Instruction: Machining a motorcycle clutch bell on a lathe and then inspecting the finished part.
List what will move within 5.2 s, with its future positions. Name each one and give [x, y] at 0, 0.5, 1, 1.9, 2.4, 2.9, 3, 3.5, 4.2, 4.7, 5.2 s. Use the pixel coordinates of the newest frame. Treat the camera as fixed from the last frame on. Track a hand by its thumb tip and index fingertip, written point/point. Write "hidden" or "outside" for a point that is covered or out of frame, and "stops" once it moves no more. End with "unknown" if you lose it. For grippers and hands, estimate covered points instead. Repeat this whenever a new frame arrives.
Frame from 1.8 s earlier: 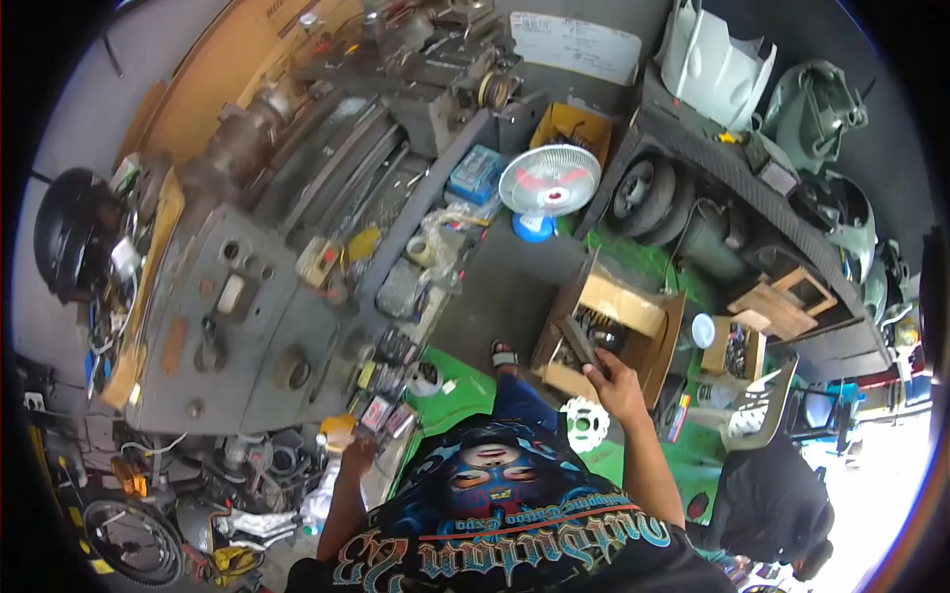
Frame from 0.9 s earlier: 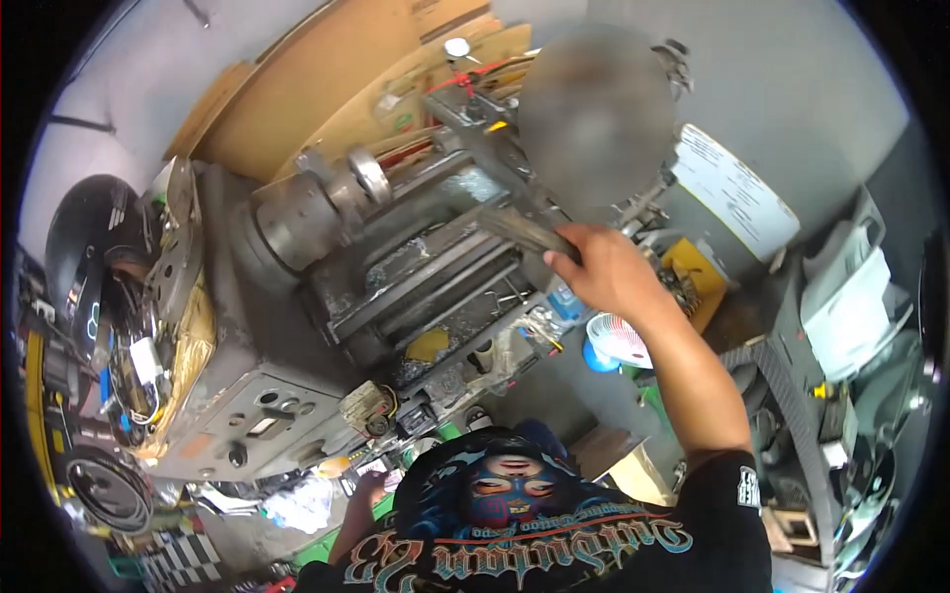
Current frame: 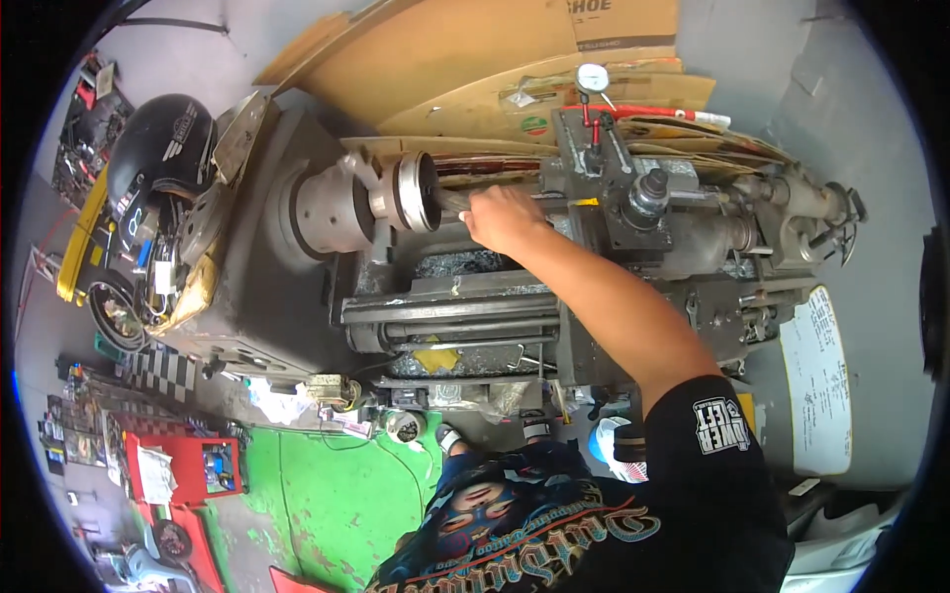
long dark abrasive stick: [462, 203] [468, 204] [463, 208] [463, 209] [460, 207] [466, 206] [465, 204] [461, 215] [474, 261] [463, 220] [464, 204]
left hand: [407, 529]/[402, 529] [424, 535]/[417, 534] [417, 533]/[412, 528] [415, 532]/[411, 535] [417, 530]/[410, 525] [409, 519]/[410, 518] [419, 521]/[417, 523] [416, 514]/[406, 516] [420, 516]/[412, 515] [415, 514]/[413, 515] [407, 505]/[408, 509]
right hand: [473, 219]/[489, 215] [489, 219]/[499, 220] [478, 220]/[494, 216] [482, 223]/[498, 218] [477, 223]/[492, 222] [483, 223]/[498, 220] [480, 215]/[494, 212] [474, 227]/[489, 225] [507, 268]/[514, 267] [480, 233]/[495, 229] [483, 220]/[492, 220]

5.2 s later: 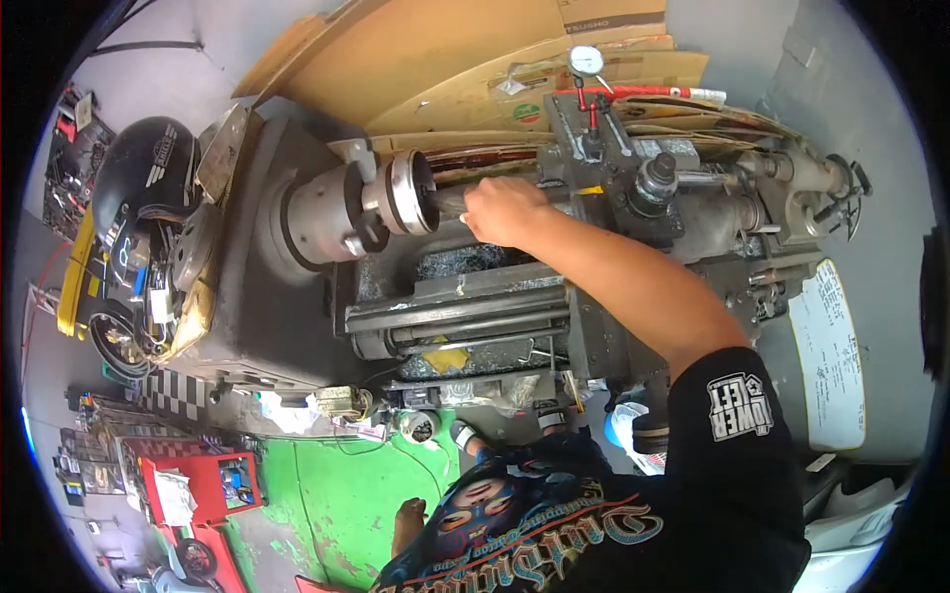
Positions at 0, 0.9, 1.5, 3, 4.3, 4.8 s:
long dark abrasive stick: [459, 200] [455, 213] [455, 216] [465, 211] [471, 208] [464, 219]
left hand: [426, 509]/[428, 512] [433, 517]/[430, 510] [440, 524]/[433, 516] [344, 421]/[329, 391] [223, 308]/[225, 330] [224, 309]/[224, 334]

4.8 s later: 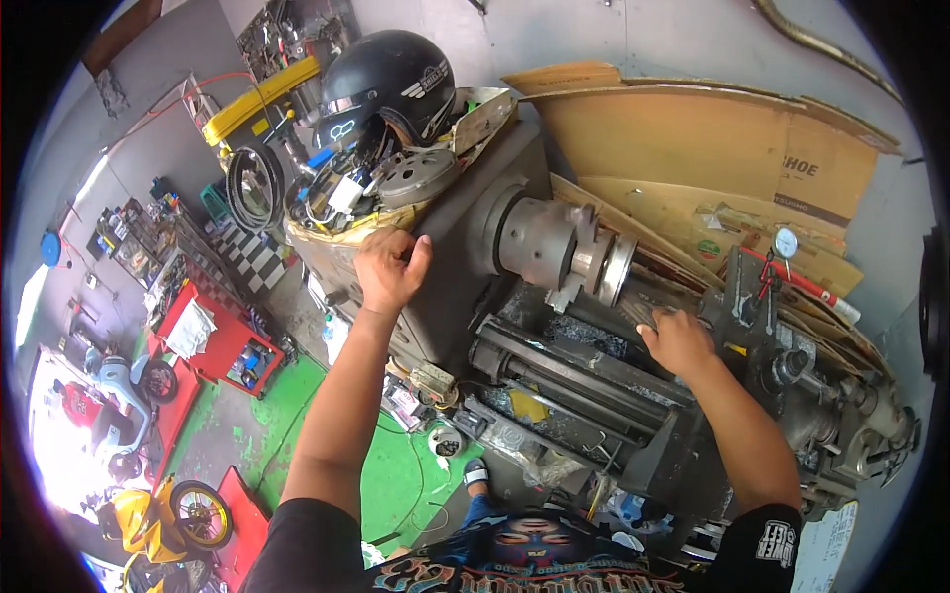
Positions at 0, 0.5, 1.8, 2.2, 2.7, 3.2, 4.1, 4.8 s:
left hand: [423, 242]/[406, 260] [421, 231]/[403, 253] [411, 231]/[393, 249] [409, 230]/[389, 249] [411, 230]/[390, 249] [401, 233]/[384, 250] stops
right hand: [647, 331]/[662, 326] [648, 314]/[660, 315] [646, 327]/[654, 332] [646, 329]/[653, 334] [647, 323]/[656, 328] [641, 343]/[652, 345] [643, 344]/[653, 348] [641, 342]/[653, 337]

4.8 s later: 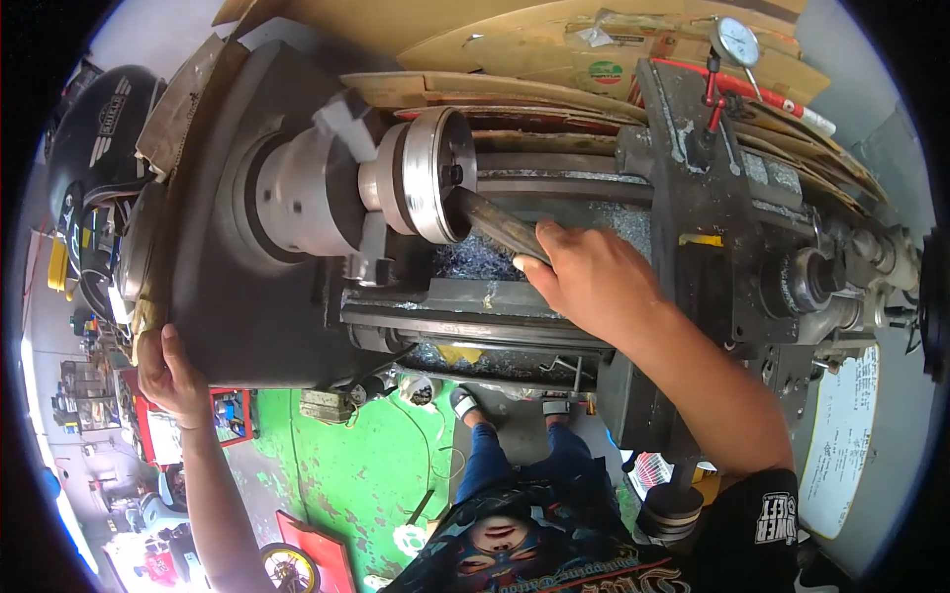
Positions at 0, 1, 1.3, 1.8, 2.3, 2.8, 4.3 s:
long dark abrasive stick: [508, 230] [506, 246] [510, 242] [569, 347] [735, 466] [766, 430] hidden
silver combination wrench: hidden hidden hidden hidden [784, 390] [784, 390] [822, 300]
left hand: [162, 329]/[176, 344] [158, 340]/[172, 353] [162, 331]/[175, 343] [173, 307]/[180, 322] [173, 278]/[174, 280] [179, 264]/[174, 266] [191, 295]/[188, 308]
right hand: [537, 263]/[555, 243] [538, 286]/[555, 261] [527, 283]/[554, 277] [579, 395]/[588, 395] [712, 521]/[727, 491] [756, 449]/[753, 449] [808, 298]/[815, 292]

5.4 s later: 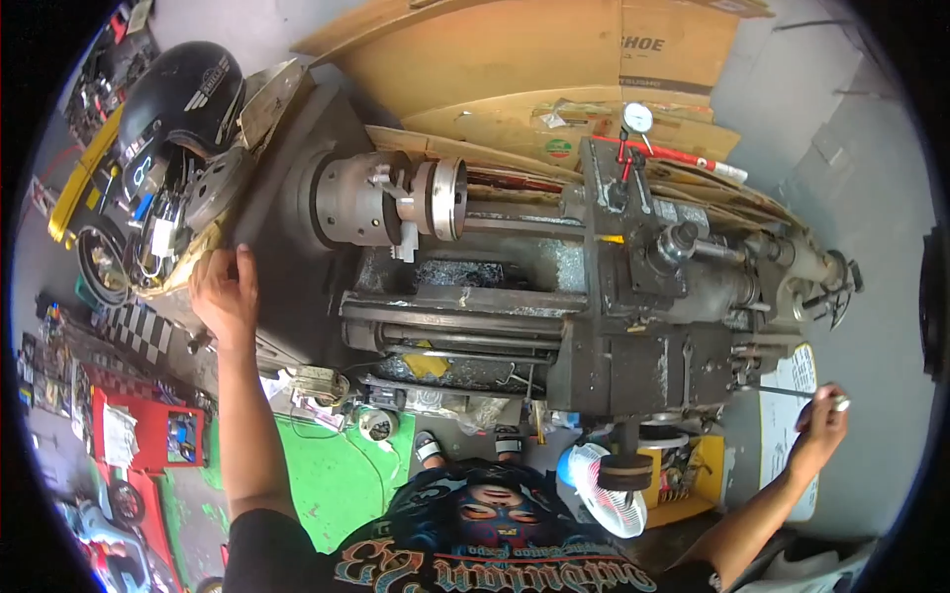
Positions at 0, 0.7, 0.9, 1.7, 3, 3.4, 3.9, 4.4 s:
silver combination wrench: [796, 394] [528, 374] [516, 340] [485, 230] [501, 221] [489, 232] [493, 222] [487, 253]
left hand: [241, 248]/[237, 268] [238, 256]/[235, 272] [229, 260]/[228, 275] [212, 270]/[213, 283] stops
right hand: [822, 399]/[821, 395] [508, 369]/[497, 382] [492, 335]/[486, 345] [457, 227]/[466, 241] [471, 222]/[479, 234] [461, 236]/[467, 246] [470, 227]/[472, 232] [482, 259]/[486, 238]

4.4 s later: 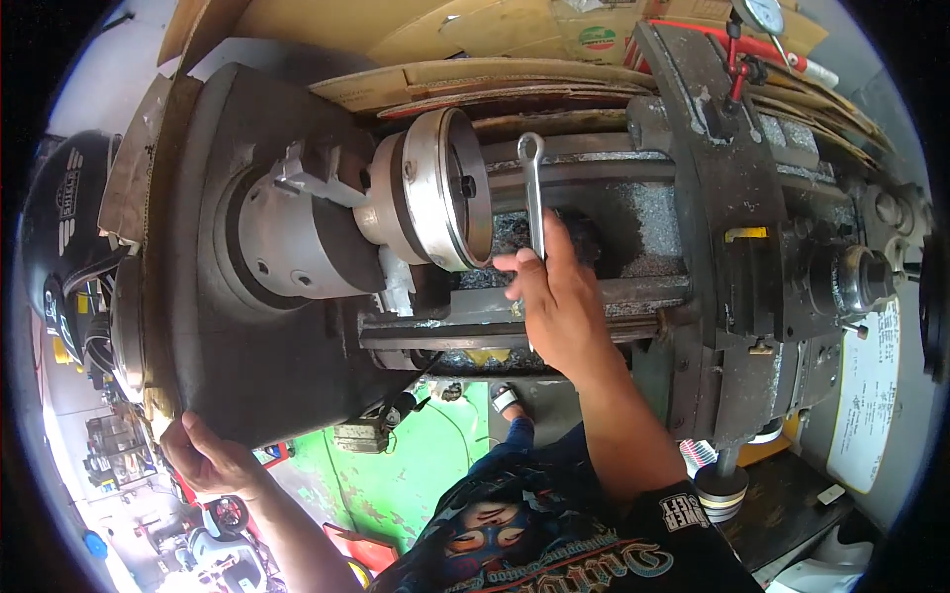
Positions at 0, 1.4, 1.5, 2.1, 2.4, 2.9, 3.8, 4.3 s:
silver combination wrench: [537, 240] [554, 270] [554, 270] [552, 273] [554, 274] [547, 275] [499, 269] [491, 250]
right hand: [532, 260]/[530, 217] [543, 279]/[543, 236] [546, 281]/[545, 235] [545, 285]/[542, 238] [547, 286]/[542, 241] [541, 289]/[539, 243] [500, 312]/[501, 250] [496, 289]/[508, 227]

